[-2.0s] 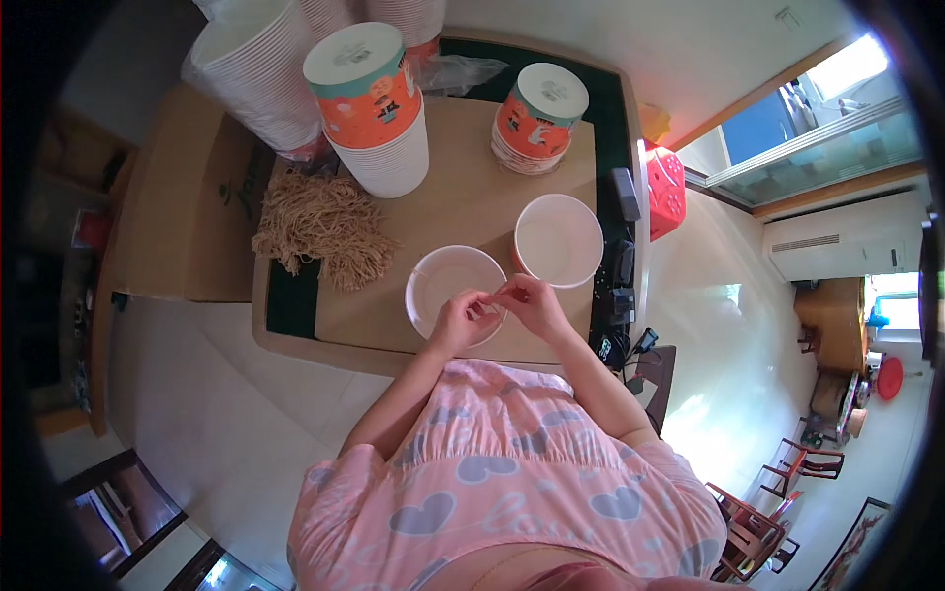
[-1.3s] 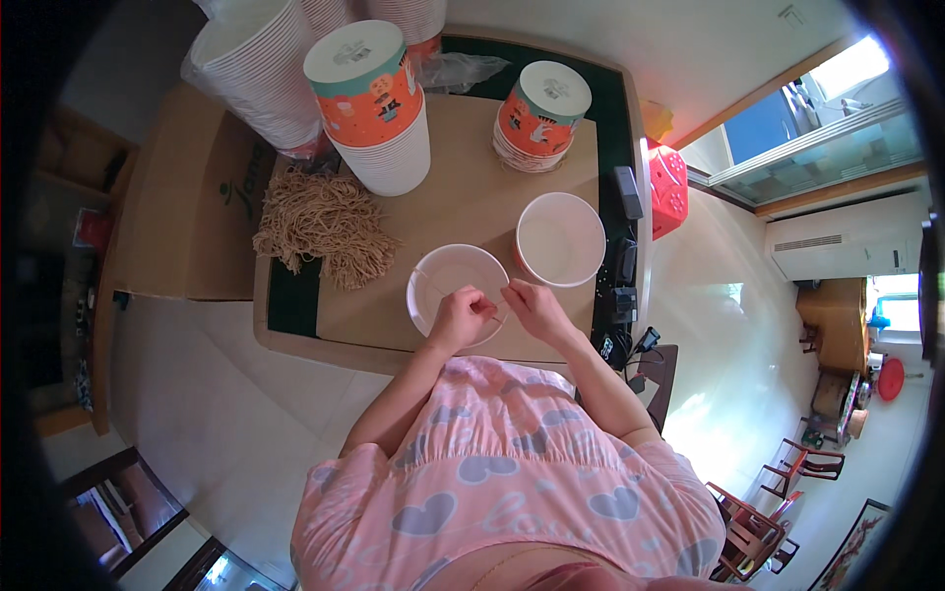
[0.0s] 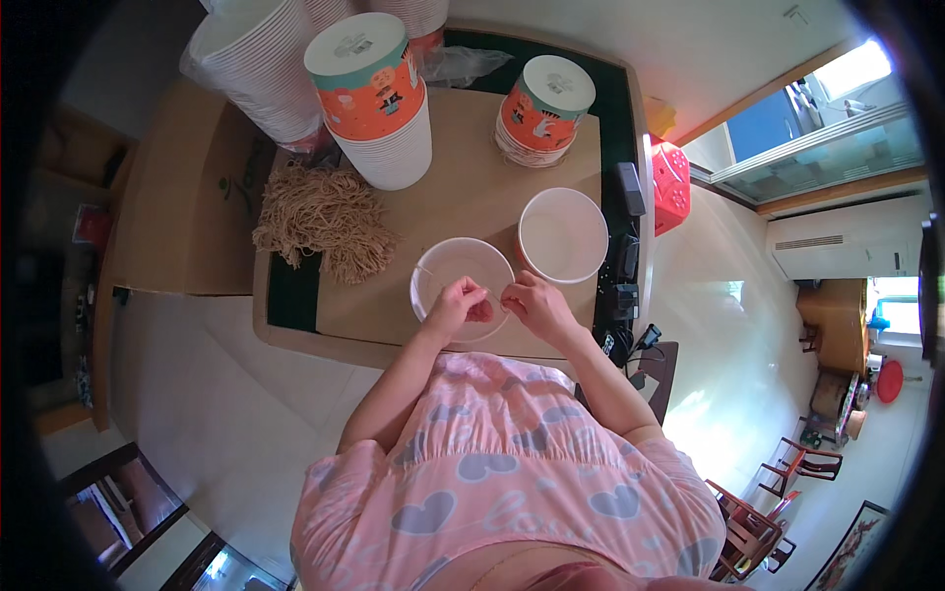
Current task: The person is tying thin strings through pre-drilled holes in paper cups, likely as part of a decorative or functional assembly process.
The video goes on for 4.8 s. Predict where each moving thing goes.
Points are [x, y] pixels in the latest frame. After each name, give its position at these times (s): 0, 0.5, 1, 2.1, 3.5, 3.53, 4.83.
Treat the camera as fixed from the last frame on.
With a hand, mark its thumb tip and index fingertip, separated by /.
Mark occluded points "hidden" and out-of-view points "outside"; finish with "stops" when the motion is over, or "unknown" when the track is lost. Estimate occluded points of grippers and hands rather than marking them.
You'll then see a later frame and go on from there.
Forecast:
left hand: [483, 289]/[480, 292] [492, 312]/[502, 311] [497, 312]/[493, 311] [494, 300]/[497, 302] [491, 301]/[492, 301] [490, 299]/[492, 300] [483, 307]/[484, 304]

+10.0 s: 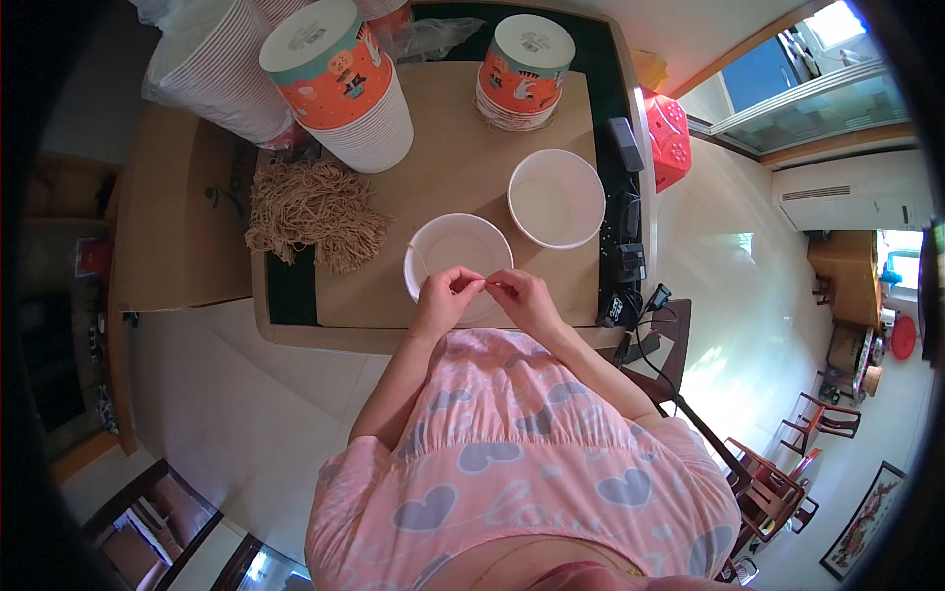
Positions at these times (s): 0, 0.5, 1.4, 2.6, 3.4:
orange and teal paper cup: [458, 263] [458, 264] [454, 275] [456, 304] [558, 31]
thin tan string: [486, 281] [482, 283] [501, 289] [405, 311] hidden
left hand: [479, 284]/[480, 281] [472, 277]/[472, 278] [488, 295]/[487, 296] [404, 283]/[416, 294] [502, 6]/[497, 10]
right hand: [492, 290]/[489, 284] [494, 288]/[494, 285] [511, 289]/[511, 285] [488, 281]/[484, 292] [594, 93]/[588, 58]

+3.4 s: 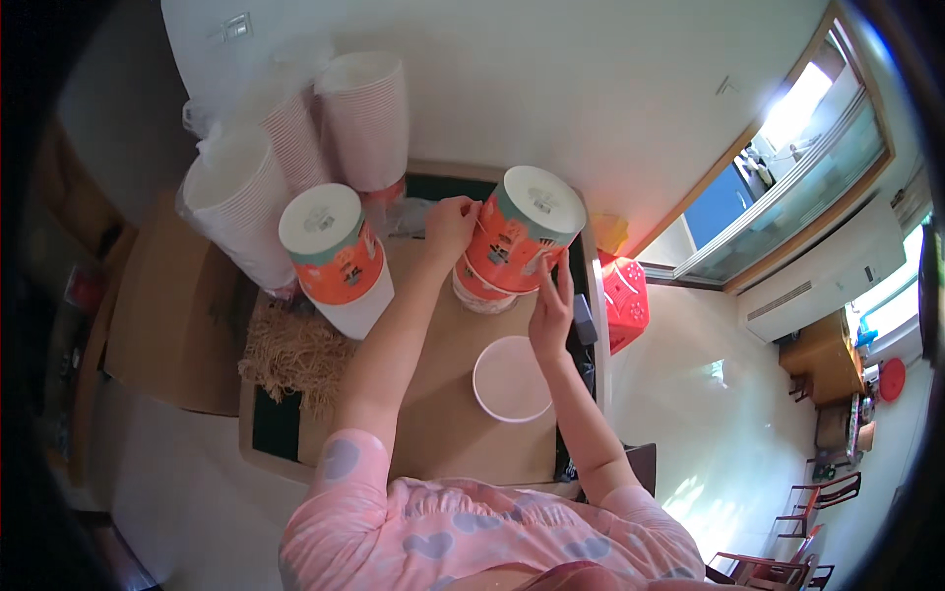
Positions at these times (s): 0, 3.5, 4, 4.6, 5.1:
orange and teal paper cup: [520, 233] [498, 250] stops
right hand: [547, 288]/[542, 259] [568, 384]/[562, 378] [582, 385]/[576, 380] [568, 383]/[562, 377] [563, 383]/[557, 376]

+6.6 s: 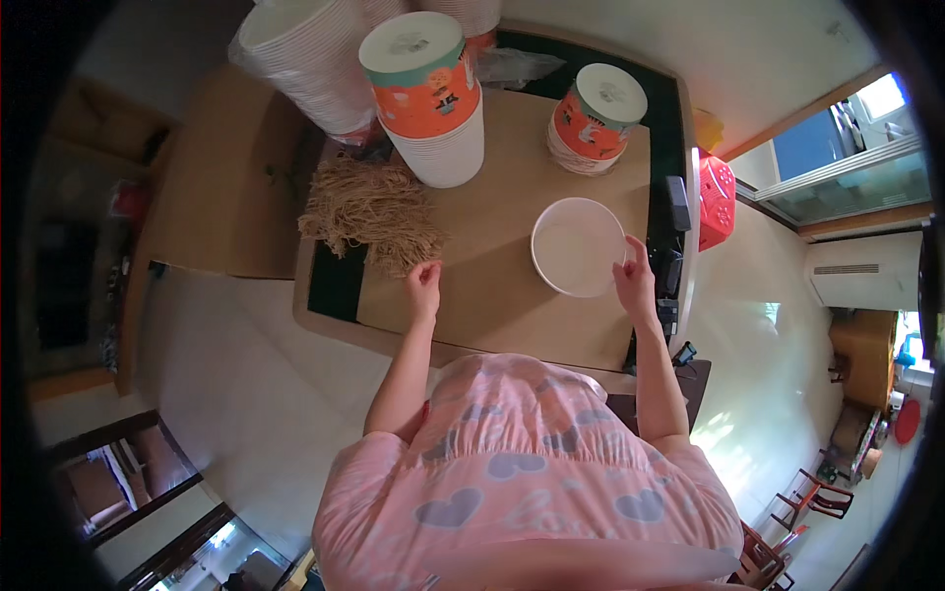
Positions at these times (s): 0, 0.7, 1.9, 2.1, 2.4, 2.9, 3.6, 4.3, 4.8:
orange and teal paper cup: [579, 247] [554, 248] [554, 248] [554, 248] [554, 248] [511, 219] [506, 247] [512, 246] [512, 252]
thin tan string: hidden hidden [509, 328] [506, 330] [499, 325] [547, 309] [527, 313] [525, 314] [533, 306]
left hand: [439, 262]/[436, 263] [402, 230]/[399, 234] [537, 340]/[530, 338] [534, 356]/[531, 352] [519, 291]/[517, 290] [505, 265]/[505, 264] [510, 277]/[515, 268] [524, 279]/[529, 269] [539, 286]/[545, 280]
right hand: [618, 266]/[628, 239] [615, 271]/[624, 246] [537, 322]/[525, 338] [559, 304]/[550, 311] [576, 300]/[565, 313] [610, 296]/[613, 288] [542, 278]/[540, 274] [533, 281]/[537, 281] [544, 289]/[545, 286]

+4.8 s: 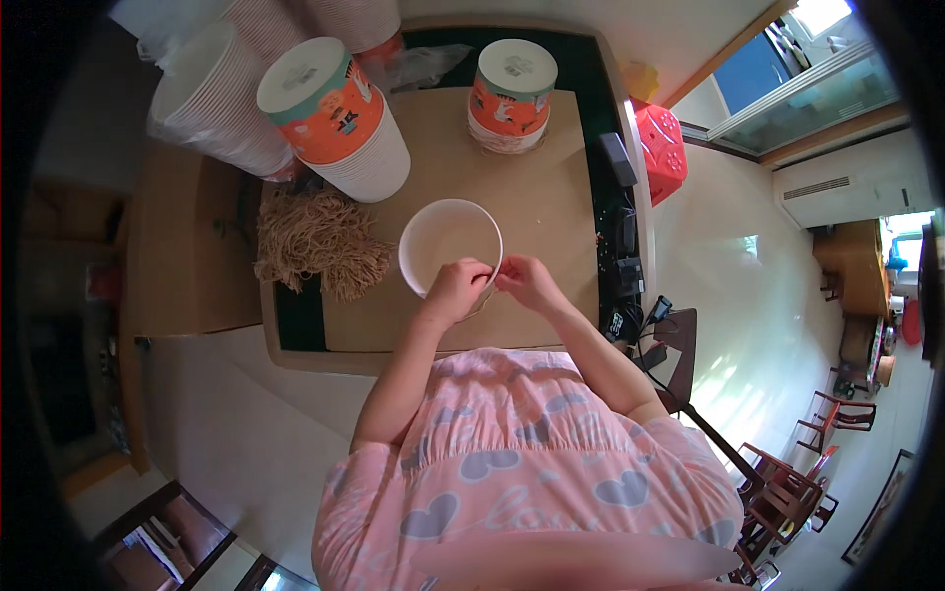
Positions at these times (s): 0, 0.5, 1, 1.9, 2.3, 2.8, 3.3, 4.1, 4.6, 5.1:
orange and teal paper cup: [450, 250] [457, 258] [459, 264] [463, 252] [466, 262] stops
thin tan string: [486, 297] [484, 289] [484, 273] [492, 272] [496, 286] [497, 286] [503, 285] [498, 281] [496, 284] [487, 284]
right hand: [495, 277]/[495, 274] [478, 320]/[476, 308] [495, 266]/[497, 258] [501, 267]/[500, 264] [508, 283]/[508, 278] [507, 282]/[505, 276] [513, 279]/[510, 271] [503, 284]/[504, 282] [499, 290]/[500, 279] [497, 289]/[497, 283]

